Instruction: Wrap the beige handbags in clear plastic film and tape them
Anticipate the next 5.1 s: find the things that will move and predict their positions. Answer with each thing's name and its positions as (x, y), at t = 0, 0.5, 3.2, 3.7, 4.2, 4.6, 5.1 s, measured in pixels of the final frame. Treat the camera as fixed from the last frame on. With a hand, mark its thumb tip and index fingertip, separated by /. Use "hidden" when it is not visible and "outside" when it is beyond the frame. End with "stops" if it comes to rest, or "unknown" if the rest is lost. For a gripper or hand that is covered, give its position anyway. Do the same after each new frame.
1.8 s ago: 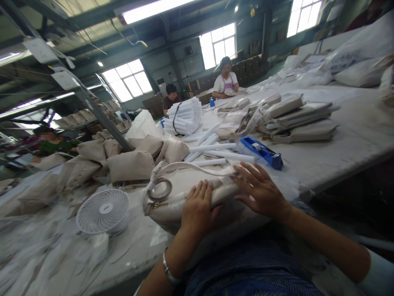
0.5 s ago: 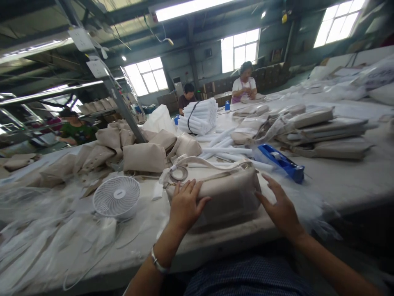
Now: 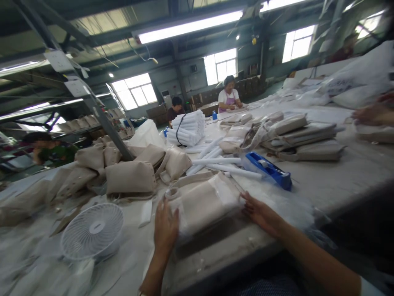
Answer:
beige handbag: (202, 204) (198, 208) (260, 113) stops
beige handbag: (175, 164) (175, 164) (176, 161) (175, 157) (170, 143) (209, 222) (199, 224)
left hand: (176, 209)/(169, 198) (183, 232)/(170, 222) (189, 165)/(179, 155) (179, 149)/(176, 149) (133, 137)/(138, 139) (169, 226)/(179, 221) (194, 265)/(196, 217)
right hand: (245, 191)/(236, 194) (219, 208)/(216, 207) unknown

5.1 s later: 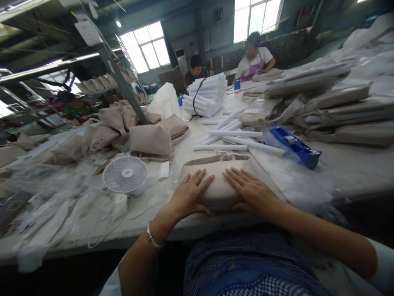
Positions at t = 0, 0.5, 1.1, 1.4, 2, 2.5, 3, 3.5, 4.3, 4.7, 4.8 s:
beige handbag: (217, 183) (214, 172) (214, 170) (214, 170) (217, 170) (218, 168) (214, 167) (213, 166) (216, 168) stops
left hand: (208, 211)/(213, 176) (204, 190)/(215, 176) (186, 192)/(196, 182) (191, 190)/(200, 176) (205, 187)/(217, 177) (210, 193)/(219, 183) (210, 192)/(217, 180) (208, 178)/(209, 166) (207, 178)/(209, 166) (208, 180)/(207, 169) (208, 180)/(207, 168)
right hand: (236, 199)/(224, 173) (241, 181)/(223, 171) (244, 180)/(224, 174) (240, 181)/(224, 176) (259, 178)/(247, 174) (255, 184)/(245, 179) (218, 180)/(212, 164) (218, 179)/(211, 163) (227, 180)/(220, 187) (223, 177)/(217, 181) (222, 174)/(218, 176)

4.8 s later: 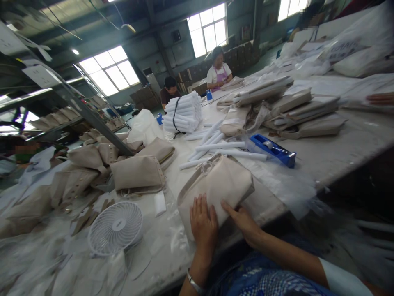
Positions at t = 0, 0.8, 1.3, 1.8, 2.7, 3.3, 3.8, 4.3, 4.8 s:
beige handbag: (215, 193) (217, 197) (215, 198) (214, 198) (215, 198) (206, 195) (202, 189) (202, 188) (210, 194)
left hand: (210, 208)/(205, 195) (222, 211)/(215, 195) (230, 222)/(223, 203) (228, 221)/(223, 203) (223, 221)/(222, 202) (203, 217)/(210, 198) (198, 208)/(199, 190) (201, 211)/(201, 192) (209, 219)/(215, 200)
right hand: (222, 201)/(219, 201) (224, 220)/(213, 215) (258, 183)/(252, 177) (267, 177)/(263, 173) (255, 198)/(250, 195) (269, 176)/(262, 172) (258, 206)/(255, 209) (233, 223)/(223, 204) (236, 215)/(229, 212)

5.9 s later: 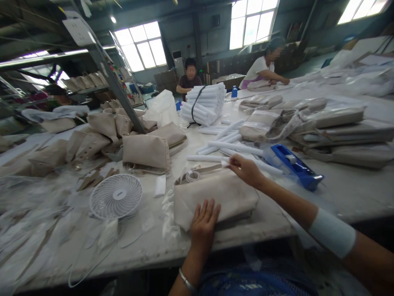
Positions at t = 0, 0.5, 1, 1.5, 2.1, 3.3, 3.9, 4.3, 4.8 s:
beige handbag: (214, 197) (211, 191) (209, 188) (210, 187) (207, 187) (210, 191) (213, 192) stops
white foam tube: (262, 165) (262, 165) (262, 165) (248, 156) (265, 217) (258, 197) (254, 200) hidden hidden
translucent white wrapping strip: (214, 167) (233, 189) (238, 185) (233, 181) (232, 181) (236, 191) stops
left hand: (208, 218)/(220, 206) (211, 213)/(220, 196) (223, 208)/(239, 199) (221, 207)/(238, 199) (218, 203)/(238, 196) (221, 207)/(237, 194) (229, 208)/(238, 194) (225, 206)/(239, 195) (228, 208)/(237, 197)
right hand: (227, 166)/(230, 166) (246, 205)/(240, 203) (257, 183)/(253, 177) (263, 166)/(260, 160) (309, 215)/(299, 205) (263, 202)/(259, 192) (258, 202)/(255, 195) (257, 201)/(253, 197) (252, 211)/(241, 210)

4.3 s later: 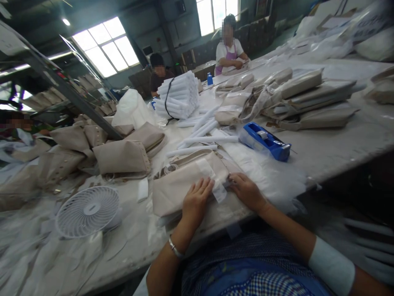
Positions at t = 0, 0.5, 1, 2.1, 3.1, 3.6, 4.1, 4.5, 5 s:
translucent white wrapping strip: (211, 178) (209, 179) (206, 175) (208, 175) (209, 173) (203, 170) (204, 173) (209, 175) (207, 173)
left hand: (204, 195)/(214, 181) (207, 196)/(213, 183) (208, 196)/(214, 184) (214, 194)/(215, 186) (213, 193)/(216, 186) (209, 192)/(212, 188) (210, 193)/(213, 190) (211, 195)/(215, 193) (212, 198)/(217, 195)
right hand: (232, 183)/(228, 180) (226, 194)/(214, 195) (229, 199)/(218, 202) (225, 196)/(216, 194) (238, 211)/(222, 213) (208, 174)/(207, 177) (216, 185)/(214, 188) (229, 211)/(225, 215) (215, 178)/(214, 179)

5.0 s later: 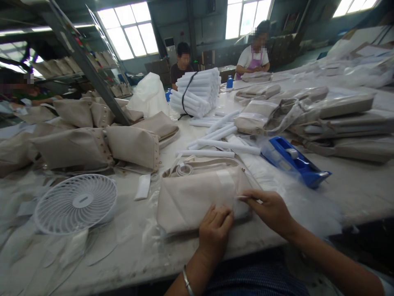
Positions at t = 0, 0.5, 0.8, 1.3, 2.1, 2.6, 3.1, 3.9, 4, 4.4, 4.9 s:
translucent white wrapping strip: (228, 186) (223, 185) (225, 189) (226, 194) (232, 191) (230, 191) (225, 189) (233, 190) (234, 190) (230, 189) (230, 188)
piece of clear tape: hidden hidden hidden hidden hidden hidden hidden (318, 163) (326, 158) (333, 188) (341, 196)
left hand: (229, 217)/(235, 216) (229, 217)/(236, 207) (229, 217)/(236, 206) (228, 216)/(235, 206) (228, 217)/(236, 208) stops
right hand: (240, 196)/(237, 197) (226, 185)/(226, 183) (215, 182)/(214, 173) (198, 192)/(200, 182) (211, 177)/(216, 178) (212, 174)/(211, 175) (238, 204)/(228, 192) (316, 160)/(317, 162) (329, 159)/(328, 159) (342, 188)/(335, 188) (345, 192)/(341, 193)

